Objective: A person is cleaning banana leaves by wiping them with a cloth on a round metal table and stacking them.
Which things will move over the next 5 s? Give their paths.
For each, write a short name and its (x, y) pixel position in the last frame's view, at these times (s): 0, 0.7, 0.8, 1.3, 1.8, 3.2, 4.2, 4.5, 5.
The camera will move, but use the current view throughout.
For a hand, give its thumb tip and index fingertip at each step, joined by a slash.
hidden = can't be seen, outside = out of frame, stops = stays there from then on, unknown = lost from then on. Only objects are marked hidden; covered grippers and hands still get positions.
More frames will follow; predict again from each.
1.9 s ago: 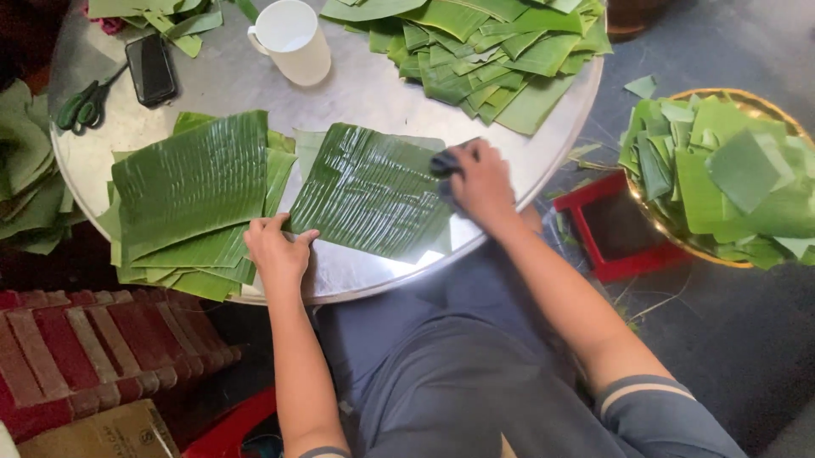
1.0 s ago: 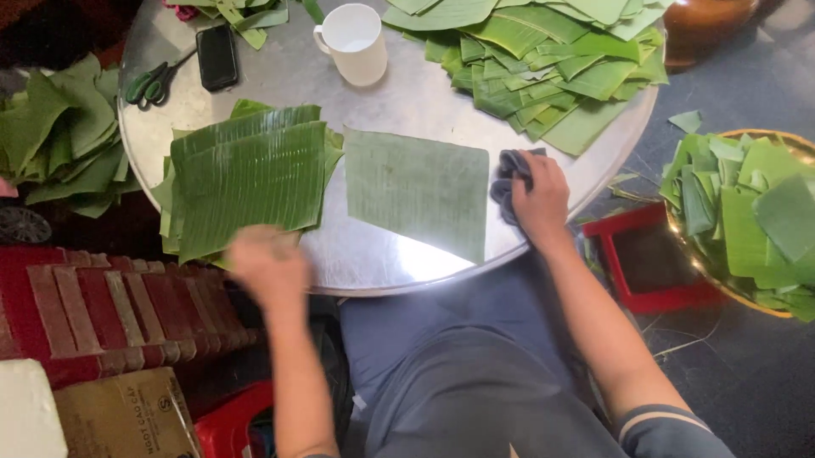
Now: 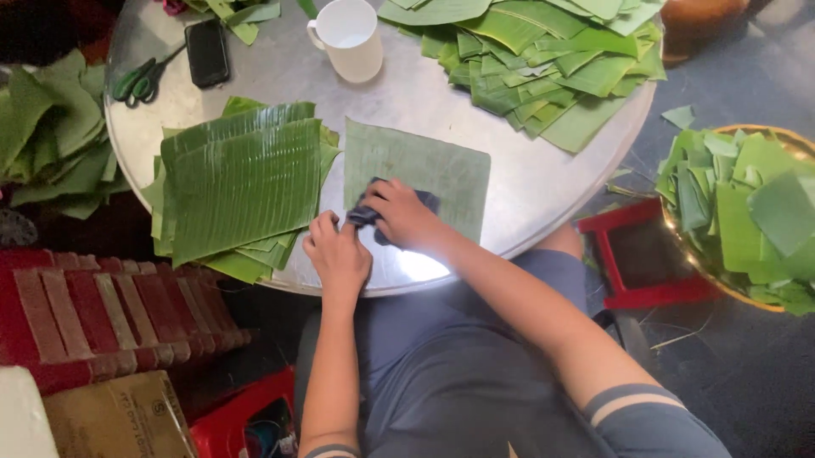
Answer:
dark blue-grey cloth: (388, 211) (440, 235) (388, 215) (409, 137) (426, 152) (434, 270) (419, 184) (420, 152) (612, 181)
tapered banana leaf with grey-green underside: (420, 178) (414, 205) (426, 213) (416, 208) (416, 208) (416, 208) (416, 208) (416, 208) (419, 199)
left hand: (353, 236)/(353, 229) (389, 239)/(353, 206) (386, 240)/(353, 204) (383, 241)/(351, 206) (384, 240)/(351, 203) (371, 235)/(349, 203) (418, 281)/(379, 230) (447, 314)/(436, 286) (401, 301)/(407, 296)
right hand: (377, 223)/(366, 207) (444, 239)/(424, 217) (394, 213)/(370, 197) (404, 140)/(395, 121) (424, 156)/(413, 139) (422, 260)/(413, 241) (425, 189)/(405, 174) (421, 157)/(405, 140) (579, 155)/(574, 168)

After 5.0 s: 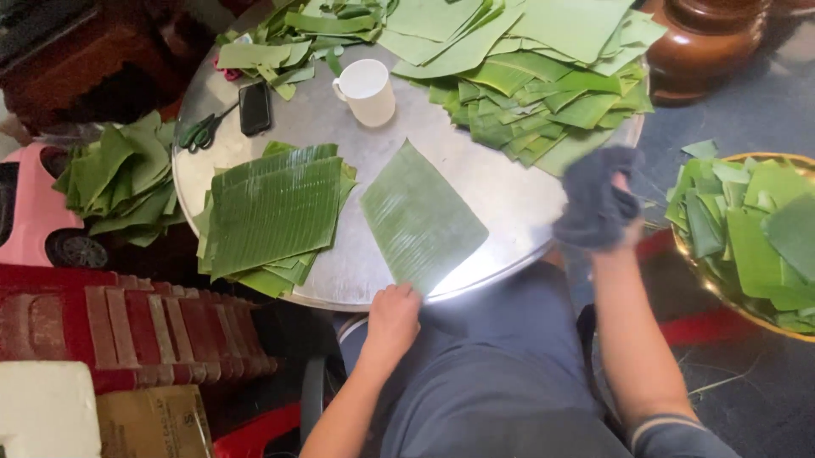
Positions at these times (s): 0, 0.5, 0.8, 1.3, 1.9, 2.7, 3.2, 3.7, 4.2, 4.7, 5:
dark blue-grey cloth: (596, 198) (639, 253) (595, 244) (342, 239) (355, 249) (483, 199) (570, 239) (596, 244) (592, 243) (597, 237) (607, 247)
tapered banana leaf with grey-green underside: (420, 218) (431, 192) (414, 217) (417, 218) (410, 218) (410, 218) (388, 209) (291, 206) stops
large square light green banana leaf: (570, 149) (570, 149) (570, 149) (570, 149) (570, 149) (570, 149) (570, 149) (570, 149) (570, 149) (575, 151) (538, 165)
left hand: (406, 314)/(411, 309) (328, 218)/(326, 213) (331, 237)/(325, 229) (334, 267)/(336, 257) (332, 266)/(335, 260) (352, 253)/(328, 238) (307, 240)/(292, 235) (364, 199)/(354, 179) (558, 185)/(557, 184) (566, 172)/(563, 175) (512, 203)/(510, 207)
right hand: (563, 176)/(560, 188) (621, 223)/(618, 226) (612, 225)/(611, 226) (336, 246)/(322, 236) (352, 261)/(335, 248) (482, 216)/(468, 192) (579, 235)/(586, 217) (608, 232)/(604, 239) (610, 231)/(610, 235) (611, 226)/(611, 229) (622, 226)/(618, 229)

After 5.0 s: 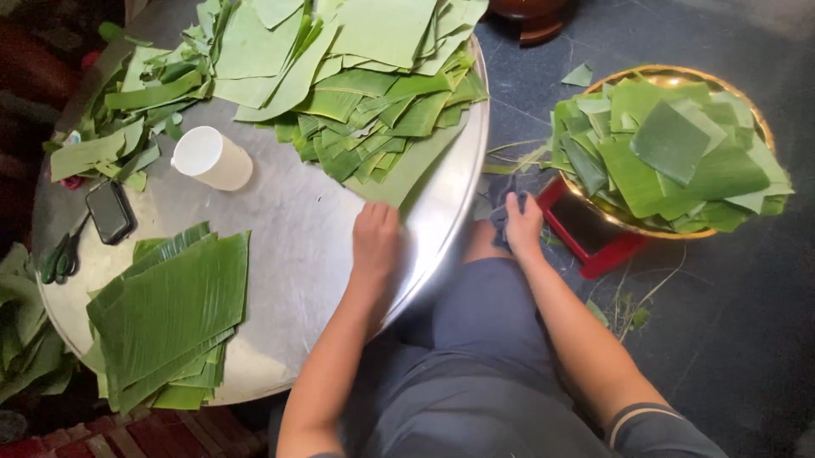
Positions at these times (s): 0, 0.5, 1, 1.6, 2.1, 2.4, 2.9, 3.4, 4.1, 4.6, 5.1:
dark blue-grey cloth: (507, 216) (520, 219) (303, 291) (282, 256) (278, 266) (271, 283) (262, 301) (275, 225) (322, 312) (360, 336) (270, 302)
large square light green banana leaf: (405, 172) (341, 247) (325, 275) (342, 272) (349, 280) (335, 295) (320, 286) (308, 289) (272, 262) stops
left hand: (394, 218)/(393, 224) (295, 345)/(307, 342) (308, 337)/(237, 300) (321, 339)/(250, 285) (306, 309)/(280, 284) (295, 335)/(264, 315) (294, 332)/(265, 317) (288, 333)/(241, 301) (272, 309)/(234, 285) (273, 305)/(226, 280) (325, 347)/(265, 310)
right hand: (512, 193)/(511, 195) (530, 187)/(528, 192) (321, 294)/(288, 283) (282, 263)/(263, 253) (278, 266)/(258, 259) (275, 290)/(252, 284) (259, 304)/(242, 299) (284, 231)/(262, 221) (324, 319)/(304, 324) (361, 343)/(343, 354) (275, 293)/(243, 285)

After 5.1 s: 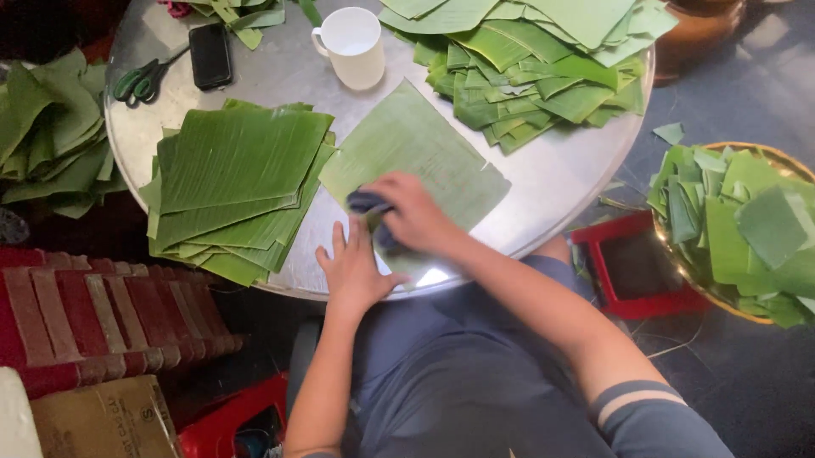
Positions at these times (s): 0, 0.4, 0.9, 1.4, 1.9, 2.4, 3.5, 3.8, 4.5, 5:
dark blue-grey cloth: (378, 216) (430, 132) (418, 203) (413, 240) (571, 212) (609, 210) (348, 215) (440, 150) (529, 159) (619, 220)
large square light green banana leaf: (415, 174) (415, 174) (415, 174) (415, 174) (420, 187) (432, 221) (428, 191) (428, 191) (428, 191) (392, 184)
left hand: (411, 281)/(362, 223) (412, 282)/(357, 225) (414, 286)/(360, 225) (411, 287)/(361, 227) (399, 287)/(411, 278) (297, 172)/(292, 163) (325, 233)/(327, 226) (327, 229)/(328, 219) (344, 227)/(317, 199) (282, 212)/(281, 197)
right hand: (385, 210)/(362, 189) (439, 141)/(425, 121) (431, 209)/(412, 184) (418, 245)/(398, 223) (576, 199)/(585, 179) (613, 199)/(618, 186) (352, 214)/(334, 207) (445, 157)/(435, 137) (525, 159)/(533, 137) (618, 213)/(630, 202)

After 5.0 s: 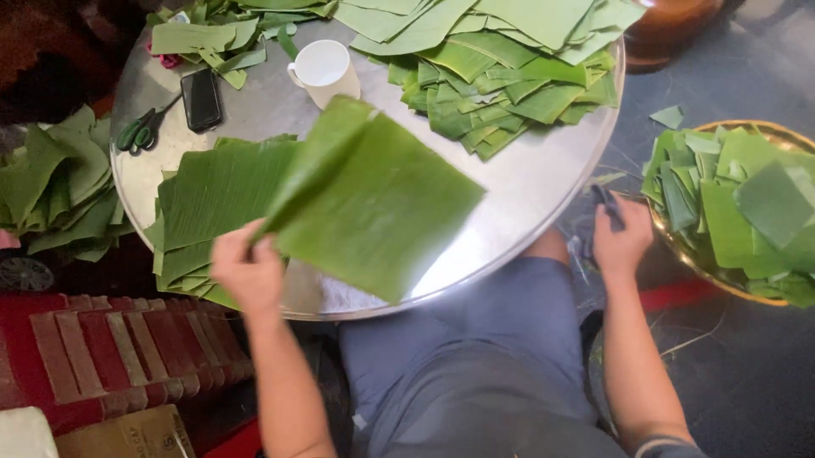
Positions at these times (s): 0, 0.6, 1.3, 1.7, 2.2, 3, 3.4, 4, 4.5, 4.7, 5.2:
dark blue-grey cloth: (601, 214) (573, 231) (579, 229) (594, 236) (335, 244) (373, 260) (434, 200) (413, 162) (410, 160) (469, 188) (612, 210)
large square light green banana leaf: (372, 201) (237, 201) stops
small ribbed square banana leaf: hidden hidden (553, 103) (446, 185) (391, 211) (384, 209) (384, 209) (384, 209) (384, 209) (393, 211) (416, 217)
left hand: (267, 239)/(264, 225) (371, 175)/(361, 163) (524, 134)/(521, 137) (392, 234)/(400, 233) (333, 278)/(338, 262) (328, 278)/(337, 262) (375, 271)/(335, 259) (446, 304)/(419, 278) (426, 313)/(423, 292) (421, 309)/(423, 294) (373, 246)/(386, 240)
right hand: (599, 207)/(610, 194) (578, 210)/(587, 200) (580, 209)/(585, 199) (592, 220)/(598, 211) (339, 253)/(314, 244) (377, 271)/(357, 253) (448, 201)/(422, 180) (415, 158)/(398, 146) (415, 158)/(408, 147) (464, 163)/(462, 145) (612, 194)/(617, 192)

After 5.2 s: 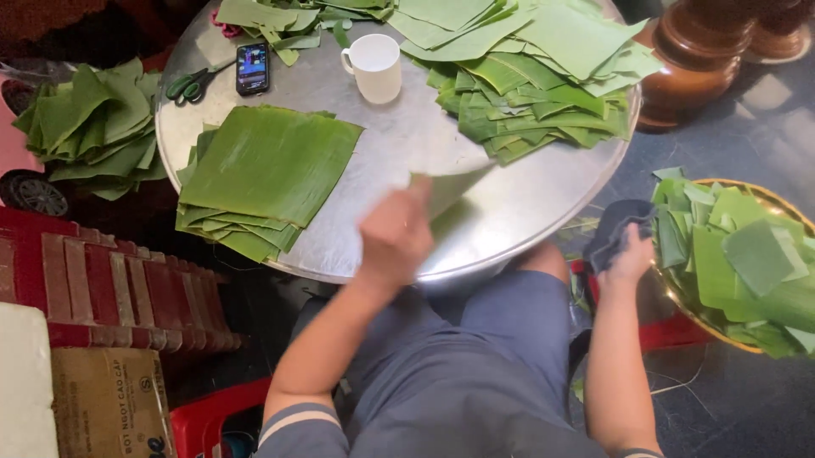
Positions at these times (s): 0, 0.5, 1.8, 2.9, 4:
dark blue-grey cloth: (618, 233) (564, 241) (420, 234) (387, 185) (447, 215)
small ribbed square banana leaf: (448, 193) (434, 214) stops
left hand: (413, 203)/(425, 200) (343, 197)/(339, 204) (374, 236)/(340, 201) stops
right hand: (619, 218)/(624, 218) (571, 228)/(581, 218) (428, 229)/(404, 214) (379, 190)/(379, 182) (444, 217)/(440, 215)

